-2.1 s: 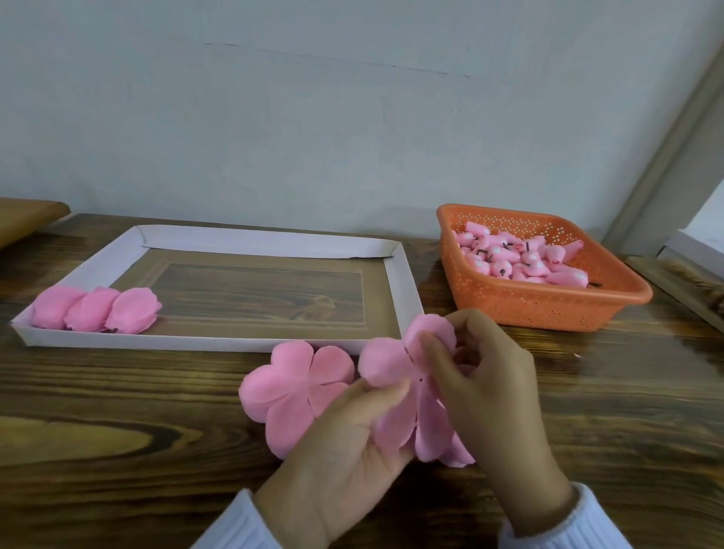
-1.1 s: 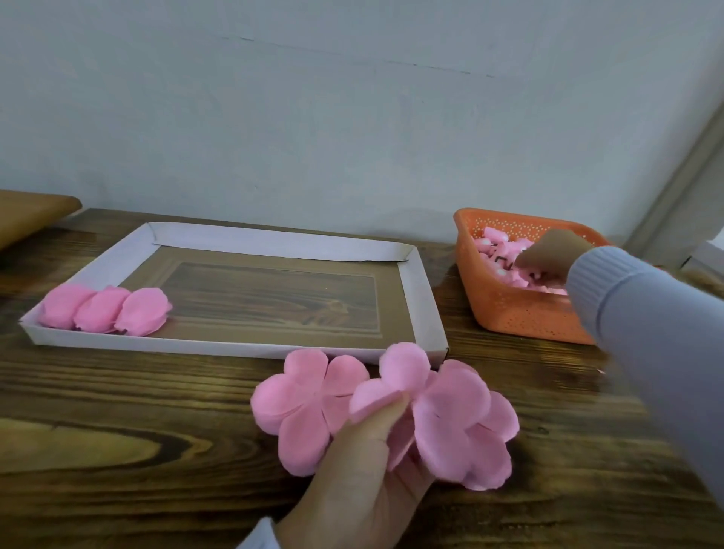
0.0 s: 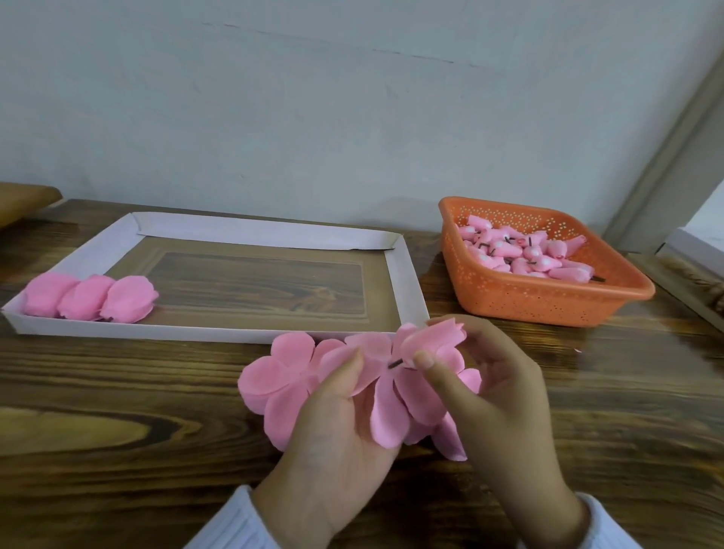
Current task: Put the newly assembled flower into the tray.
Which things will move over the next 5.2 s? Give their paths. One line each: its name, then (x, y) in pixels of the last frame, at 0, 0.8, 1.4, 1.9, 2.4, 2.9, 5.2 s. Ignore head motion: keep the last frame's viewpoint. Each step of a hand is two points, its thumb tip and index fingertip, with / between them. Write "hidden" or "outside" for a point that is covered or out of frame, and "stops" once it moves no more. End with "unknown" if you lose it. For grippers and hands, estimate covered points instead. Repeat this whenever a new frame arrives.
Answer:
pink five-petal sheet: (390, 371) (382, 370) (376, 382) (392, 390) (381, 380) (406, 399) (356, 381)
pink flower bud with stem: (431, 341) (397, 370) (383, 369) (371, 369) (367, 366) hidden (351, 376)
left hand: (365, 346)/(414, 340) (365, 338)/(422, 335) (366, 337)/(381, 333) (421, 374)/(421, 362) (424, 376)/(416, 354) (450, 412)/(437, 350) (426, 383)/(418, 390)
right hand: (412, 358)/(419, 331) (385, 383)/(391, 336) (377, 393)/(363, 377) (368, 408)/(376, 347) (405, 432)/(383, 352) (395, 385)/(382, 385) (425, 496)/(398, 498)

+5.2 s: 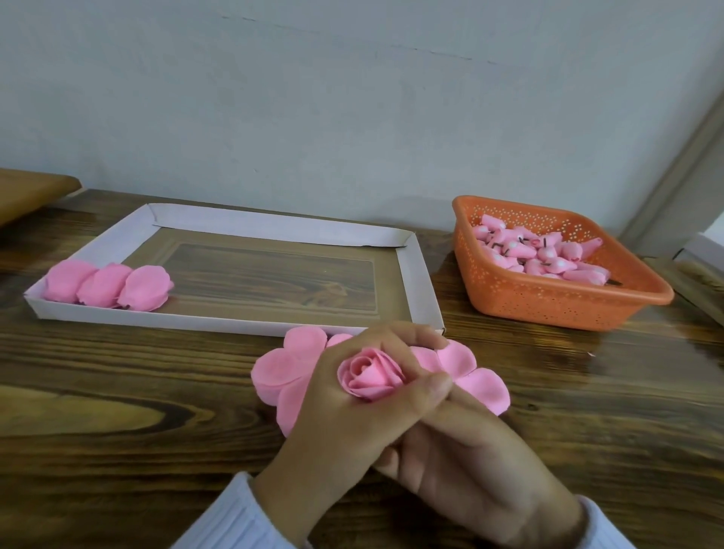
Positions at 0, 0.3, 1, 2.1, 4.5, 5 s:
pink five-petal sheet: (371, 375) (311, 348) (257, 335) (299, 340) hidden hidden
pink flower bud with stem: (366, 370) (318, 353) (261, 338) (306, 343) hidden hidden
pink five-petal sheet: (297, 371) (307, 372) (321, 373) (390, 359) (412, 367) (411, 416)
left hand: (443, 379)/(435, 386) (328, 294)/(320, 318) (245, 276)/(250, 310) (306, 295)/(311, 328) (353, 304)/(377, 294) (443, 423)/(447, 316)
right hand: (437, 493)/(411, 493) (403, 371)/(390, 341) (333, 339)/(346, 324) (405, 352)/(380, 349) (423, 340)/(422, 345) (401, 389)/(399, 388)

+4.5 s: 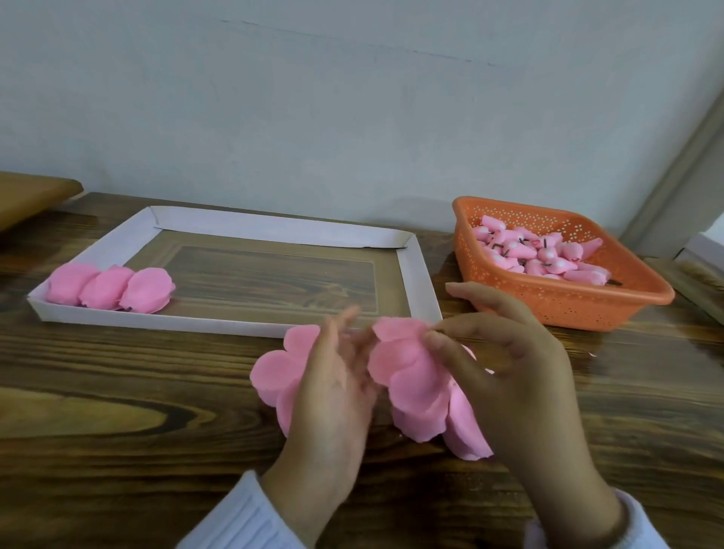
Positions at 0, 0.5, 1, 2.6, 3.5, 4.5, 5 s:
pink flower bud with stem: hidden hidden hidden (351, 360) (400, 383) (398, 377) (399, 383)
pink five-petal sheet: (412, 368) (412, 416) (416, 386) (359, 363) (408, 385) stops
left hand: (353, 306)/(378, 295) (444, 424)/(447, 316) (441, 418)/(446, 336) (430, 365)/(428, 334) (464, 416)/(445, 353) (459, 406)/(447, 367) (451, 400)/(458, 367)
right hand: (424, 341)/(423, 345) (401, 389)/(400, 388) (418, 346)/(425, 353) (459, 396)/(455, 354) (425, 352)/(436, 370) (425, 364)/(385, 355) (425, 364)/(394, 339)

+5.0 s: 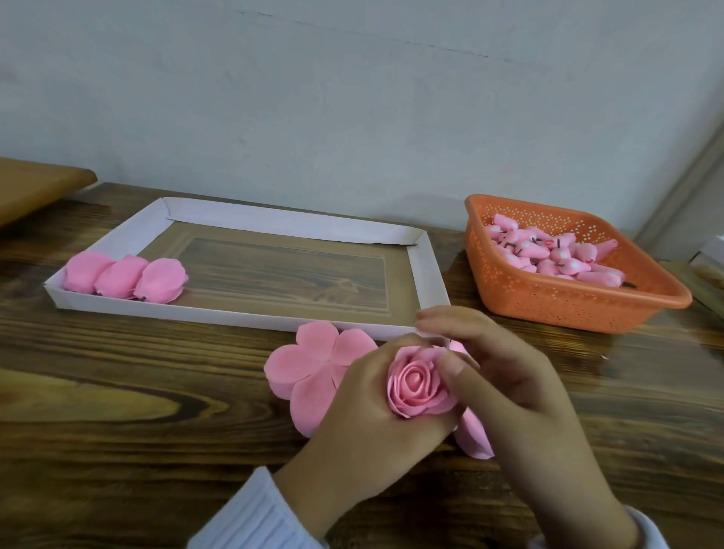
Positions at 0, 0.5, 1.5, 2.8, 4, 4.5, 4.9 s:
pink flower bud with stem: (415, 379) (431, 365) (430, 360) (437, 374) (420, 350) (431, 357) (423, 352)
pink five-petal sheet: (421, 381) (434, 383) (431, 383) (429, 378) (417, 364) (429, 374) (421, 367)
left hand: (467, 398)/(475, 364) (482, 445)/(479, 366) (440, 458)/(479, 375) (452, 417)/(482, 367) (439, 400)/(449, 345) (456, 421)/(456, 344) (451, 391)/(448, 339)
right hand: (444, 361)/(412, 334) (465, 348)/(457, 342) (464, 391)/(440, 405) (420, 394)/(413, 368) (410, 383)/(409, 375) (420, 407)/(408, 411) (426, 363)/(398, 329)

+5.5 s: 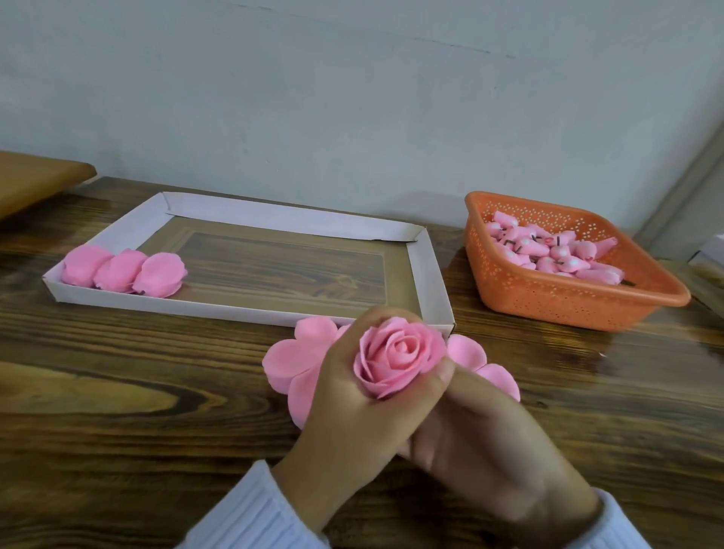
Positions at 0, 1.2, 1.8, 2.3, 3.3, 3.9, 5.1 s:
pink flower bud with stem: (402, 349) (386, 352) (382, 360) (393, 368) (371, 353) (367, 350) (336, 248)
pink five-petal sheet: (398, 358) (389, 358) (386, 362) (395, 370) (372, 352) (371, 352) (340, 251)
left hand: (455, 367)/(442, 342) (461, 374)/(447, 356) (456, 362)/(447, 372) (479, 365)/(455, 378) (420, 326)/(432, 306) (439, 349)/(439, 353) (372, 245)/(354, 250)
right hand: (397, 360)/(346, 347) (398, 353)/(346, 330) (394, 352)/(357, 344) (403, 343)/(366, 339) (401, 351)/(359, 334) (391, 365)/(352, 354) (429, 325)/(379, 335)

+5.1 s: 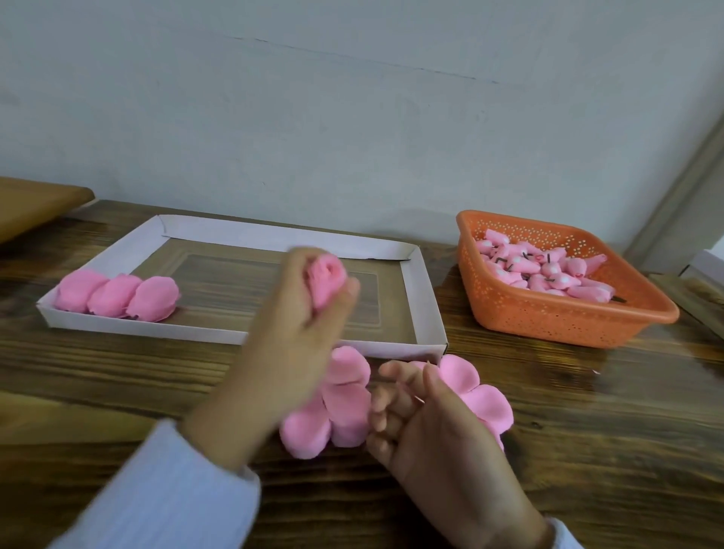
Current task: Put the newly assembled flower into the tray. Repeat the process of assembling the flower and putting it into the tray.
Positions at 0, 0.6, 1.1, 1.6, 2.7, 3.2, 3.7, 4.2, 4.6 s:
pink five-petal sheet: (326, 282) (202, 292) (189, 293) (192, 306) stops
pink flower bud with stem: hidden hidden hidden hidden hidden (514, 257) (475, 348) (480, 348) (510, 334)
left hand: (360, 272)/(342, 276) (186, 299)/(185, 311) (189, 284)/(169, 294) (345, 263)/(332, 272) (393, 359)/(395, 378) (441, 405)/(418, 410) (425, 432)/(412, 429) (402, 442)/(419, 441) (420, 373)/(417, 396)
right hand: (417, 350)/(368, 360) (388, 404)/(362, 387) (387, 401)/(364, 388) (392, 404)/(369, 386) (586, 296)/(598, 296) (489, 262)/(491, 256) (456, 345)/(467, 347) (459, 347)/(475, 354) (491, 330)/(489, 327)

